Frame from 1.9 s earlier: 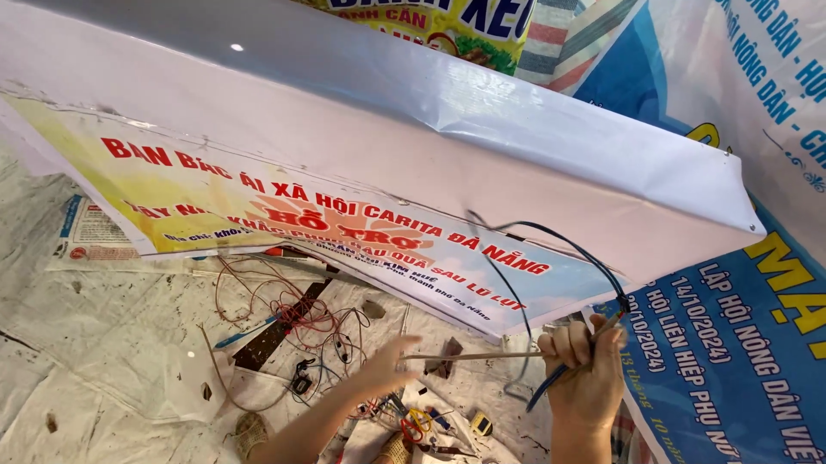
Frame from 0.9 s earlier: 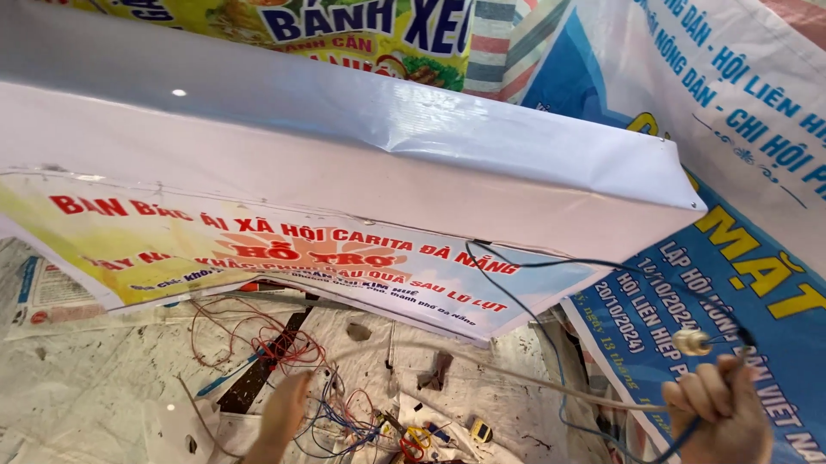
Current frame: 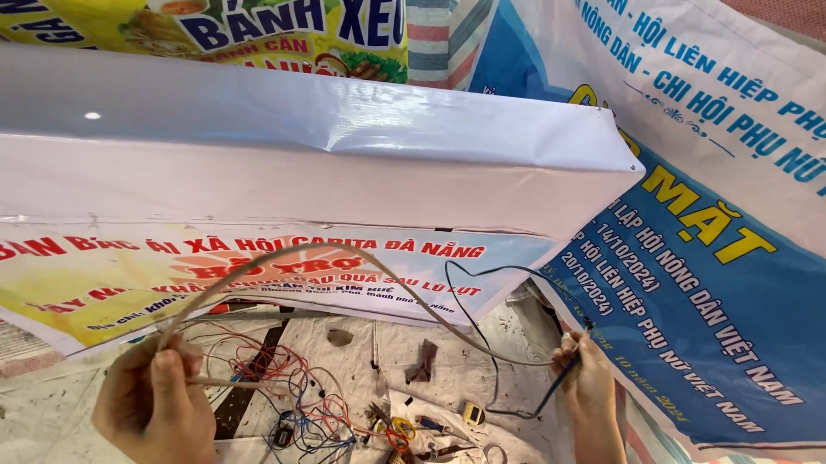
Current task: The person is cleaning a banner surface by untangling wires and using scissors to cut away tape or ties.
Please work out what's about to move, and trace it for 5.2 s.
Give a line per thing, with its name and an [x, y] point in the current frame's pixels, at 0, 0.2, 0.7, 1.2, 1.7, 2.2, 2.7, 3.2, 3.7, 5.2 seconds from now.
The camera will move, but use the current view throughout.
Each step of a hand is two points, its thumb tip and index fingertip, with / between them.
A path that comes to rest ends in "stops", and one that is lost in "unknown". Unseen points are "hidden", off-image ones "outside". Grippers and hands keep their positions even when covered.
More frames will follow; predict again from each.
dark wire with lamp socket: [532, 316] [494, 318] [372, 340] [354, 341] [344, 316] [330, 317] [368, 338] [498, 272] [431, 336] [370, 357]
thick gray cable: [310, 247] [250, 193] hidden outside [83, 366] [226, 372] [204, 437] [210, 440] [215, 416] [228, 412]
long blue wire: [310, 419] [310, 419] [310, 419] [310, 419] [310, 419] [310, 419] [310, 419] [310, 419] [310, 419] [314, 395]
left hand: [173, 354]/[179, 345] [174, 311]/[177, 302] [283, 238]/[289, 238] [297, 221]/[308, 225] [256, 349]/[285, 324] [317, 367]/[308, 354] [321, 415]/[319, 422] [234, 440]/[233, 443] [245, 431]/[230, 434] [205, 445]/[204, 456]
right hand: [589, 338]/[575, 334] [531, 332]/[520, 332] [383, 347]/[381, 343] [361, 327]/[363, 330] [350, 329]/[354, 329] [349, 337]/[343, 339] [391, 317]/[376, 316] [519, 261]/[496, 250] [459, 343]/[449, 335] [332, 406]/[339, 385]

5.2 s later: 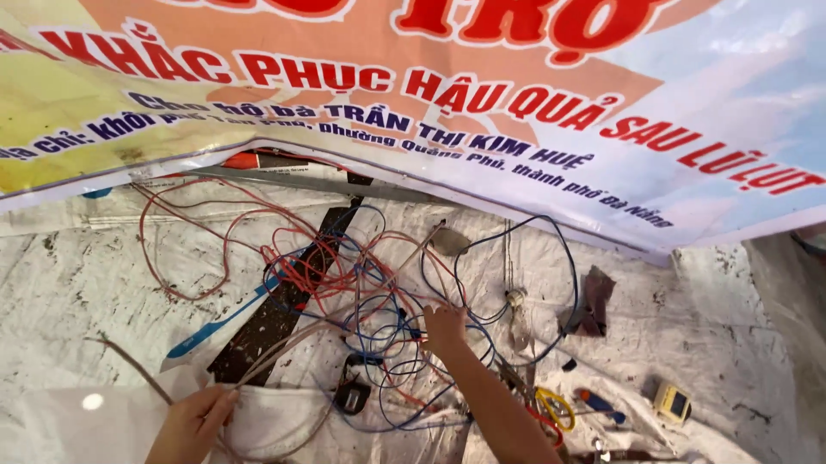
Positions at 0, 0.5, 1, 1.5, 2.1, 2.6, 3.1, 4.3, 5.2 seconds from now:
thick gray cable: [265, 361] [221, 438] [112, 395] hidden hidden hidden hidden [330, 264] [346, 290]
long blue wire: [407, 329] [512, 438] hidden hidden hidden hidden hidden hidden hidden
thin red wire: [316, 268] [316, 268] [316, 268] [326, 306] hidden hidden hidden [345, 322] [350, 335]
left hand: [230, 393]/[230, 410] [226, 381]/[222, 401] [151, 306]/[151, 330] [331, 339]/[331, 293] [430, 297]/[424, 287] [346, 306]/[358, 281] [473, 382]/[503, 375] [313, 313]/[322, 304] [393, 262]/[398, 266]
right hand: [422, 341]/[433, 313] [548, 295]/[560, 293] outside [634, 326]/[590, 332] [732, 383]/[630, 359] [591, 282]/[576, 263] [417, 360]/[457, 273] outside outside

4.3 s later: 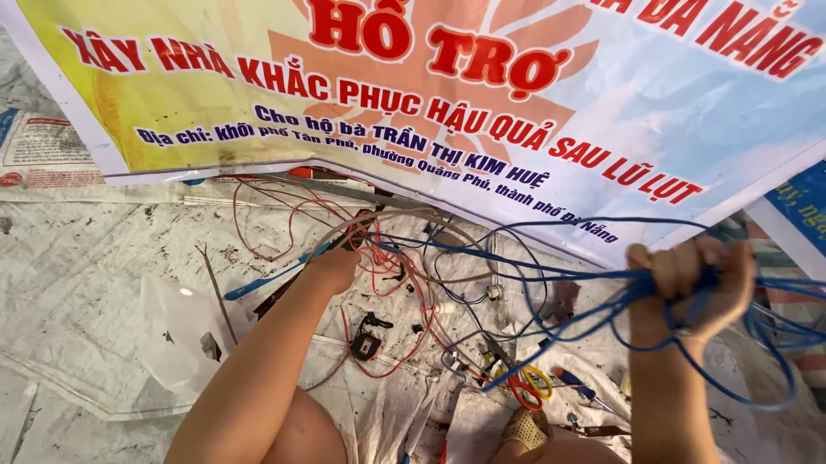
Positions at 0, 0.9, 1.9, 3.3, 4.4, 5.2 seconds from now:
thick gray cable: [368, 222] [385, 219] [370, 204] [389, 333] stops
long blue wire: [645, 290] [715, 342] [500, 244] [484, 271] [660, 237] [513, 251]
thin red wire: [374, 264] [385, 250] [418, 294] stops
left hand: [345, 273]/[352, 270] [409, 228]/[411, 236] [435, 177]/[440, 185] [440, 226]/[453, 242] [459, 243]/[452, 242] [499, 222]/[499, 228]
right hand: [751, 244]/[718, 262] outside [446, 234]/[468, 237] [502, 302]/[517, 258] outside [524, 223]/[541, 186]

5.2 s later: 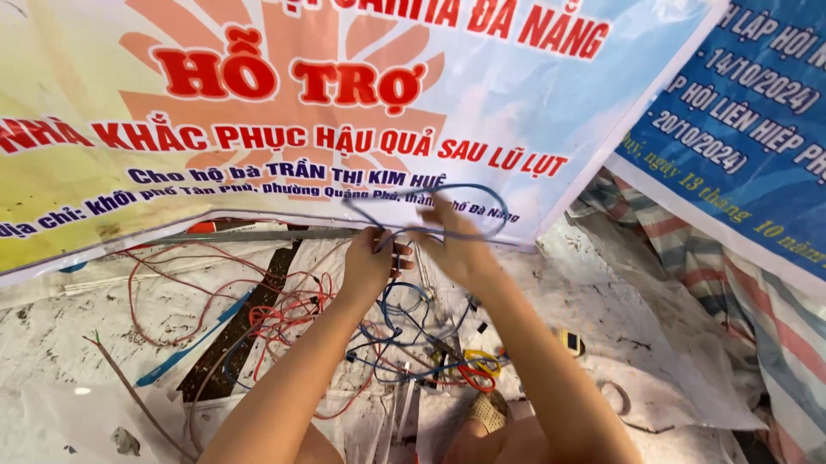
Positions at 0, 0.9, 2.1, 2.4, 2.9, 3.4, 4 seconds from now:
thick gray cable: [226, 361] [226, 361] [226, 361] [226, 361] [226, 361] [226, 361] [270, 358]
long blue wire: [413, 258] [275, 291] [300, 272] [396, 253] [383, 281] [360, 293] [448, 288]
left hand: [398, 235]/[400, 241] [56, 267]/[82, 240] [222, 229]/[246, 230] [318, 245]/[322, 244] [378, 258]/[374, 240] [344, 250]/[342, 242] [258, 377]/[256, 362]
right hand: [408, 230]/[417, 195] [556, 329]/[560, 333] [383, 226]/[379, 232] [454, 170]/[452, 179] [376, 252]/[385, 257] [354, 298]/[359, 295] [497, 227]/[480, 227]

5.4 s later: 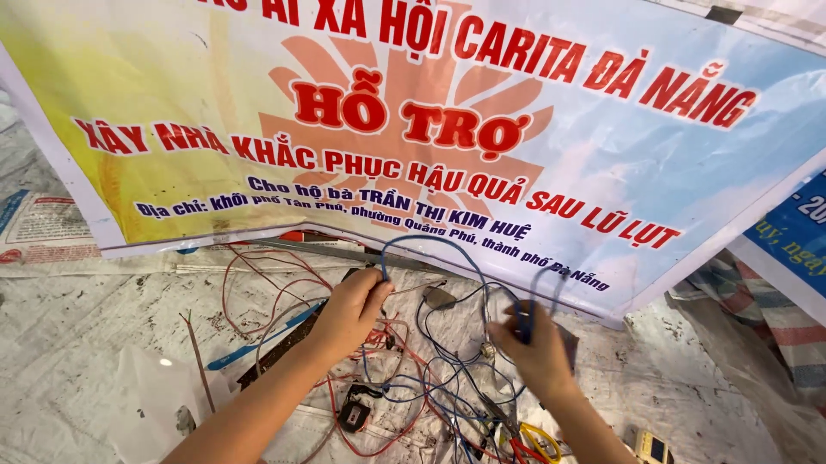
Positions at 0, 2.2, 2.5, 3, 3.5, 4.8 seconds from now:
long blue wire: [465, 296] [682, 359] [466, 281] [467, 262] [525, 289] [799, 291]
thin red wire: [374, 342] [408, 351] [409, 342] [409, 342] [409, 342] [451, 352]
left hand: [390, 289]/[384, 292] [421, 321]/[414, 322] [457, 268]/[451, 274] [471, 243]/[477, 249] [449, 326]/[439, 323] [462, 365]/[458, 356]
right hand: [494, 324]/[506, 311] outside [543, 292]/[552, 302] [447, 311]/[458, 306] [570, 251]/[560, 256] outside

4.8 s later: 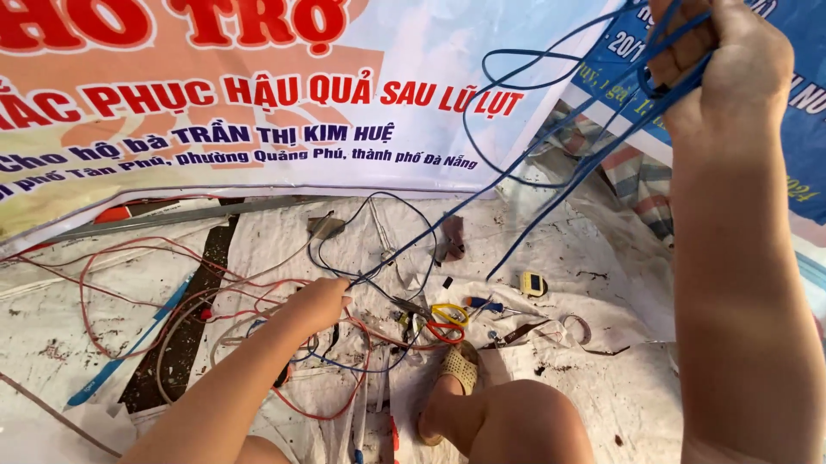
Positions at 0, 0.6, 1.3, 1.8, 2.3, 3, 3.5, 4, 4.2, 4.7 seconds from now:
thick gray cable: [213, 296] [217, 281] [143, 294] [143, 294] [229, 279] [201, 291] [190, 289] [192, 273] [203, 273] [194, 287]
long blue wire: [594, 135] [583, 163] [327, 253] [341, 226] [413, 215] [369, 243] [398, 238] [480, 241] [438, 256] [360, 256]
thin red wire: [277, 303] [306, 299] [77, 347] [77, 347] [287, 291] [245, 332] [207, 346] [232, 340] [222, 349] [204, 359]
left hand: [346, 297]/[343, 290] [312, 271]/[301, 277] [335, 220]/[317, 233] [311, 223]/[311, 227] [297, 291]/[300, 295] [306, 299]/[297, 289] [277, 287]/[248, 305] [292, 298]/[250, 304] [293, 301]/[267, 297] [293, 305]/[282, 294]
right hand: outside [686, 50]/[677, 67] [309, 272]/[329, 238] [331, 226]/[351, 209] [441, 160]/[459, 173] [389, 211]/[405, 217] [440, 184]/[453, 193] [543, 187]/[552, 203] [457, 212]/[474, 217] [386, 224]/[395, 216]

